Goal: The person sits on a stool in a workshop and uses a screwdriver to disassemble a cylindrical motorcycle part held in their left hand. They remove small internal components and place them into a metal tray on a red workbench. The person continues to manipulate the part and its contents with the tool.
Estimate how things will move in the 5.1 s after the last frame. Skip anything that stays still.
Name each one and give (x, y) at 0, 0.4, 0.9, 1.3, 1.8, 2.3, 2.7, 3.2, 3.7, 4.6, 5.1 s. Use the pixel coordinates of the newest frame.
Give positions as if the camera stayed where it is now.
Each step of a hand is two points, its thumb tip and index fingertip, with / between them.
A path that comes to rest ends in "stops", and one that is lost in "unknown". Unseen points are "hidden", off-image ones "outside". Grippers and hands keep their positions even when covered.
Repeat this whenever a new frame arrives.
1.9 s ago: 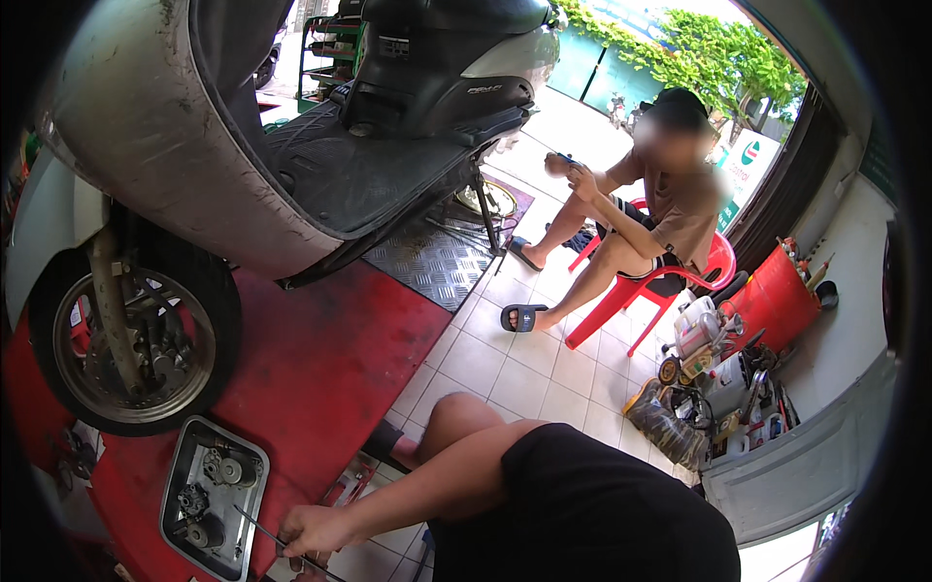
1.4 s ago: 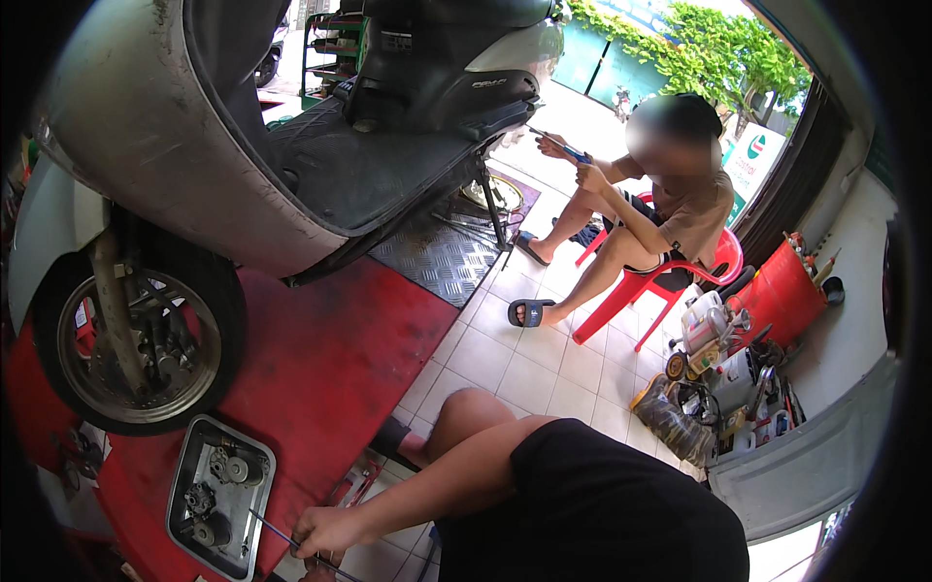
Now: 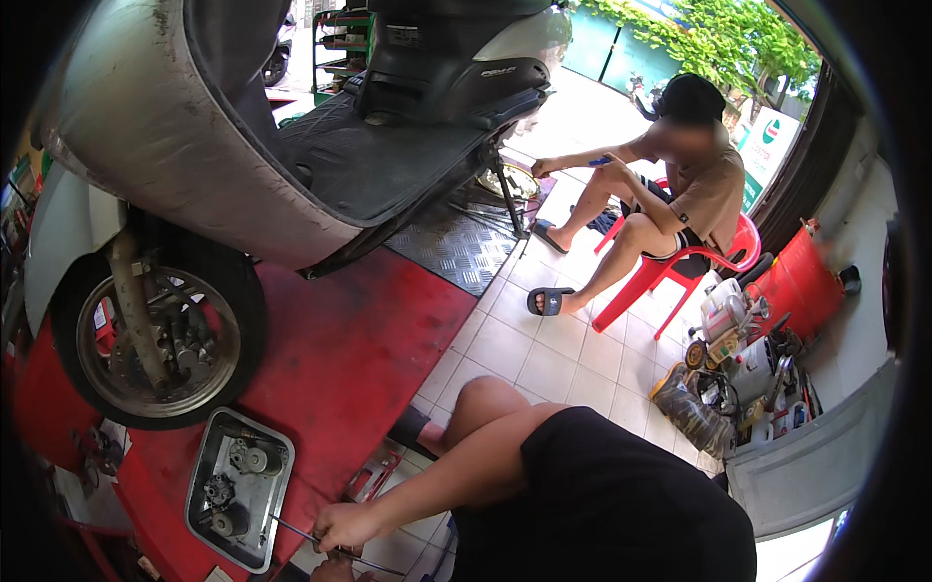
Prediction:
long thin black screwdriver: (320, 543) (336, 543) (344, 541) (332, 543) (374, 569) (371, 570) (369, 567) (368, 568) (369, 553) (338, 517) (334, 518)
left hand: (368, 579)/(345, 558) (371, 577)/(350, 557) (371, 579)/(348, 560) outside/(354, 563) outside/(351, 566) outside/(351, 564) outside/(353, 564) outside/(356, 566) (386, 576)/(362, 557) (385, 577)/(362, 566) (385, 578)/(363, 565)
right hand: (318, 549)/(322, 551) (327, 550)/(330, 554) (331, 557)/(339, 558) (331, 556)/(339, 555) (380, 580)/(387, 571) (378, 580)/(383, 572) (376, 578)/(383, 570) (376, 578)/(385, 571) (374, 566)/(387, 561) (338, 536)/(344, 541) (341, 538)/(350, 541)

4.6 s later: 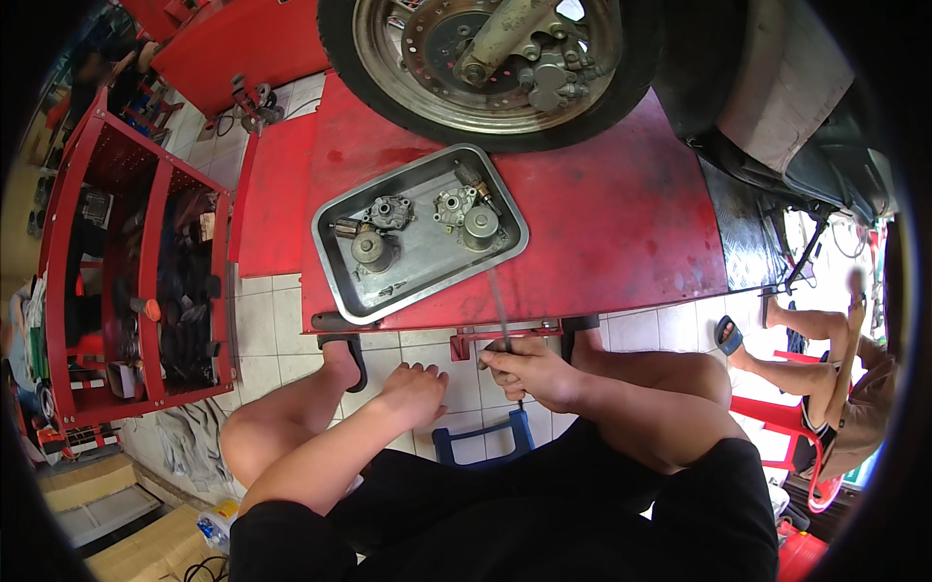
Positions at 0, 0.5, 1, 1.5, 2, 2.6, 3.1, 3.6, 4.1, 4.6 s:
long thin black screwdriver: (507, 339) (495, 334) (500, 330) (500, 327) (501, 320) (499, 321) (514, 320) (519, 294) (470, 230) (495, 199)
cylindrical metal motor housing: (371, 250) (371, 250) (371, 250) (371, 250) (371, 250) (371, 250) (371, 250) (371, 250) (371, 250) (354, 235)
left hand: (444, 411)/(435, 384) (443, 412)/(436, 384) (444, 412)/(438, 384) (444, 412)/(439, 384) (446, 412)/(439, 385) (446, 412)/(441, 384) (451, 413)/(446, 384) (464, 386)/(456, 352) (376, 264)/(365, 223) (359, 239)/(348, 230)
right hand: (486, 355)/(482, 363) (482, 358)/(482, 366) (486, 348)/(484, 353) (488, 341)/(485, 349) (492, 338)/(484, 336) (519, 351)/(476, 303) (519, 335)/(513, 324) (520, 296)/(512, 259) (486, 250)/(473, 224) (506, 211)/(495, 186)

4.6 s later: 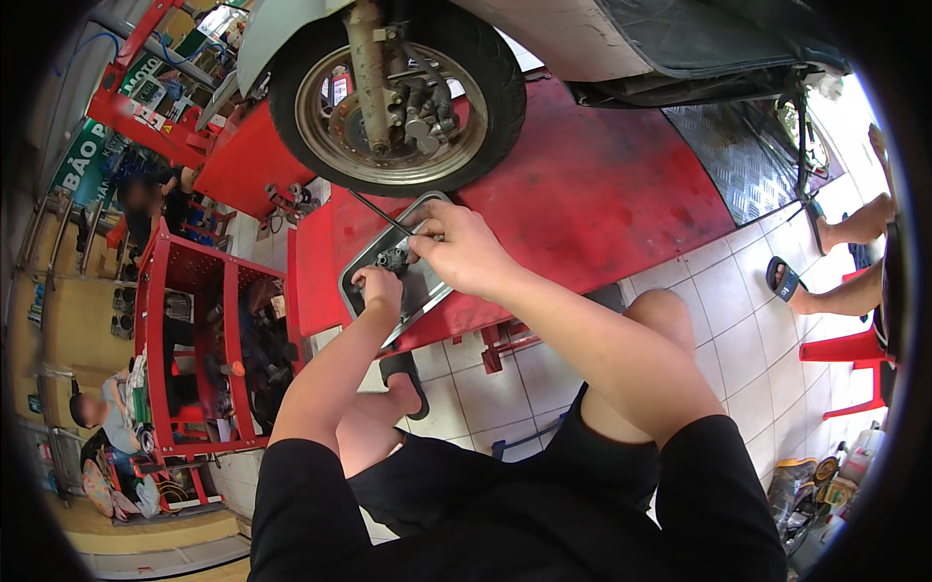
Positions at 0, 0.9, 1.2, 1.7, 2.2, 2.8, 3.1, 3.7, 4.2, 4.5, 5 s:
long thin black screwdriver: (411, 234) (431, 272) (420, 283) (421, 279) (395, 273) (471, 215) (467, 264) (449, 306) (461, 317) (460, 327) (441, 348)
cylindrical metal motor housing: (373, 288) (315, 322) (281, 321) (285, 325) (287, 317) (354, 301) (399, 316) (412, 303) (415, 309) (430, 324) (432, 335)
motor armature with shaft: (357, 284) (357, 284) (357, 284) (357, 284) (357, 284) (394, 260) (384, 299) (392, 302) (402, 310) (406, 321) (415, 330)
left hand: (380, 290)/(372, 286) (340, 314)/(330, 312) (300, 307)/(289, 304) (298, 312)/(289, 306) (302, 306)/(290, 299) (375, 302)/(363, 285) (416, 321)/(402, 300) (430, 313)/(415, 294) (428, 317)/(413, 296) (438, 334)/(426, 308) (447, 350)/(434, 321)
right hand: (418, 240)/(412, 224) (425, 284)/(442, 275) (418, 291)/(429, 280) (413, 289)/(423, 274) (390, 282)/(405, 275) (449, 222)/(473, 239) (442, 262)/(462, 277) (445, 311)/(450, 294) (455, 327)/(459, 308) (453, 334)/(459, 315) (445, 348)/(450, 331)

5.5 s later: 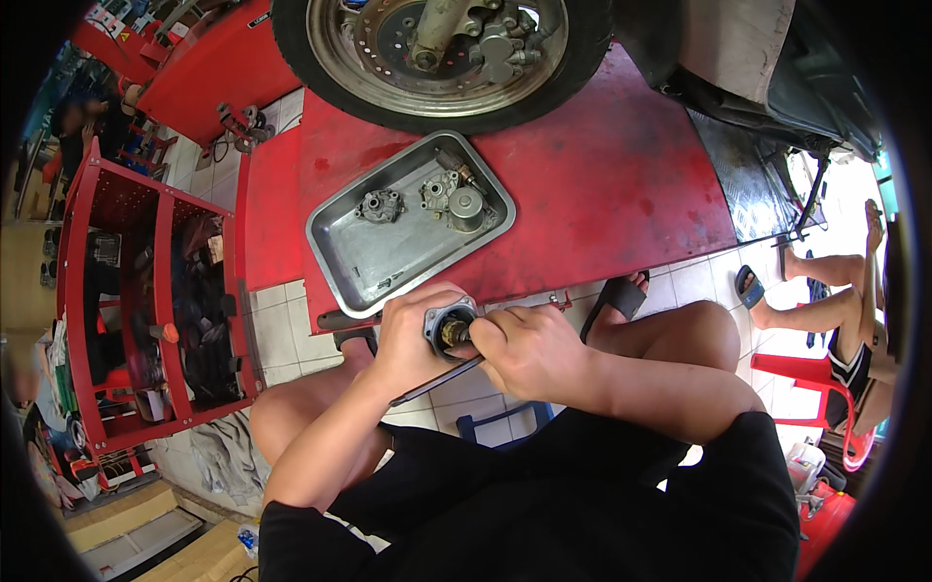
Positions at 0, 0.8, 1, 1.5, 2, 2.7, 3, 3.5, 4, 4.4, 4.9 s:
long thin black screwdriver: (469, 365) (470, 213) (422, 208) (398, 188) (495, 185) (506, 220) (510, 237) (510, 231) (505, 229) stops
cylindrical metal motor housing: (449, 329) (321, 257) (306, 250) (306, 241) (372, 252) (432, 280) stops
motor armature with shaft: (456, 332) (298, 236) (272, 238) (265, 233) (365, 242) (448, 263) (445, 271) stops
cast metal motor end cap: (380, 207) (380, 207) (380, 207) (388, 208) (454, 198) (468, 248) (471, 258) (471, 257) (469, 249) stops
left hand: (473, 345)/(469, 314) (336, 232)/(328, 226) (300, 216)/(299, 219) (300, 208)/(296, 213) (400, 259)/(351, 229) (459, 299)/(424, 265) (447, 300)/(419, 269) (450, 300)/(419, 268) (444, 297)/(415, 268) (444, 295)/(414, 265) (453, 292)/(421, 262)
right hand: (481, 353)/(491, 337) (456, 234)/(477, 227) (426, 236)/(438, 212) (401, 224)/(405, 187) (490, 202)/(469, 187) (490, 277)/(470, 218) (487, 285)/(472, 235) (492, 290)/(481, 235) (487, 274)/(477, 231) (486, 283)/(477, 226) (496, 278)/(481, 223)

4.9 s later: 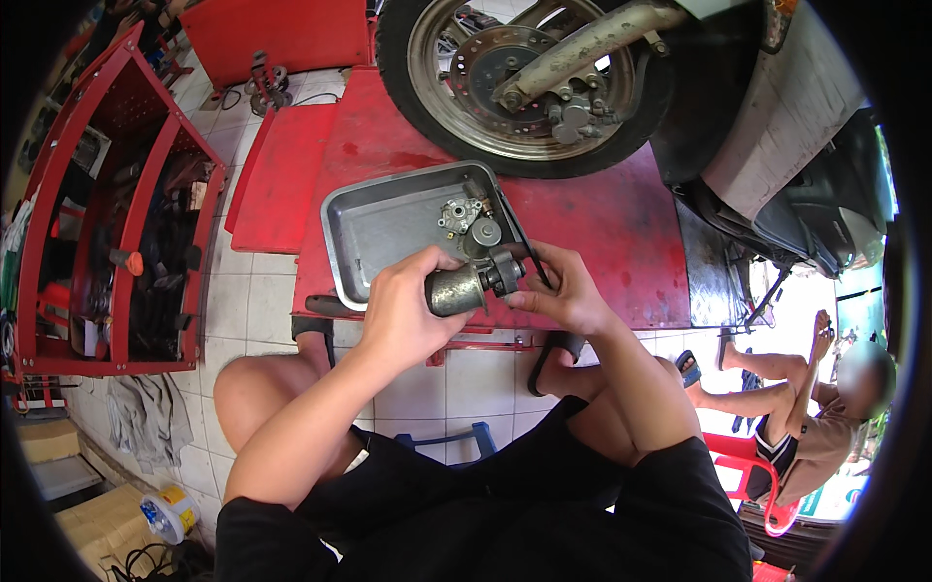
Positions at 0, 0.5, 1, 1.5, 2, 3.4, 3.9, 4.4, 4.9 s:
long thin black screwdriver: (534, 260) (540, 254) (528, 265) (531, 273) (527, 275) (517, 279) (526, 280) (525, 270) (518, 277)
cylindrical metal motor housing: (453, 291) (461, 287) (462, 292) (460, 298) (470, 299) (474, 293) (443, 303) (455, 300) (463, 293)
cast metal motor end cap: (504, 272) (513, 270) (500, 278) (498, 288) (502, 295) (508, 294) (485, 290) (494, 285) (497, 284)
left hand: (472, 306)/(453, 270) (476, 306)/(456, 270) (469, 310)/(456, 271) (476, 316)/(461, 279) (459, 319)/(475, 281) (456, 321)/(476, 279) (459, 319)/(447, 281) (453, 319)/(461, 277) (451, 313)/(474, 275)
right hand: (512, 303)/(508, 253) (521, 288)/(509, 255) (506, 305)/(502, 268) (501, 317)/(498, 262) (495, 330)/(496, 277) (510, 255)/(495, 291) (488, 332)/(501, 255) (496, 312)/(495, 261) (499, 289)/(491, 285)

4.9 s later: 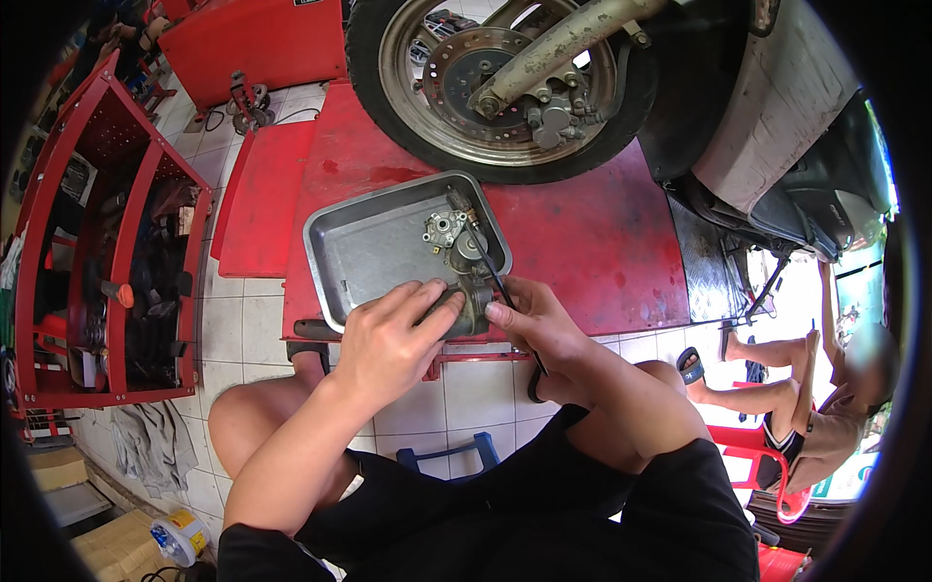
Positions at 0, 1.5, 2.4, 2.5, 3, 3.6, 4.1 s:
long thin black screwdriver: (504, 292) (517, 267) (460, 262) (454, 262) (467, 280) (499, 287) (478, 258)
cylindrical metal motor housing: (447, 313) (452, 299) (447, 287) (448, 289) (453, 306) (475, 318) (462, 302)
cast metal motor end cap: (479, 304) (481, 286) (461, 298) (456, 301) (463, 313) (481, 333) (469, 315)
left hand: (436, 334)/(456, 295) (451, 330)/(429, 252) (425, 284)/(427, 281) (424, 283)/(423, 276) (434, 292)/(432, 295) (421, 312)/(412, 295) (408, 294)/(403, 268)
right hand: (484, 307)/(477, 301) (471, 320)/(493, 265) (462, 319)/(476, 258) (467, 315)/(478, 263) (462, 339)/(478, 277) (477, 330)/(483, 301) (464, 303)/(481, 283)

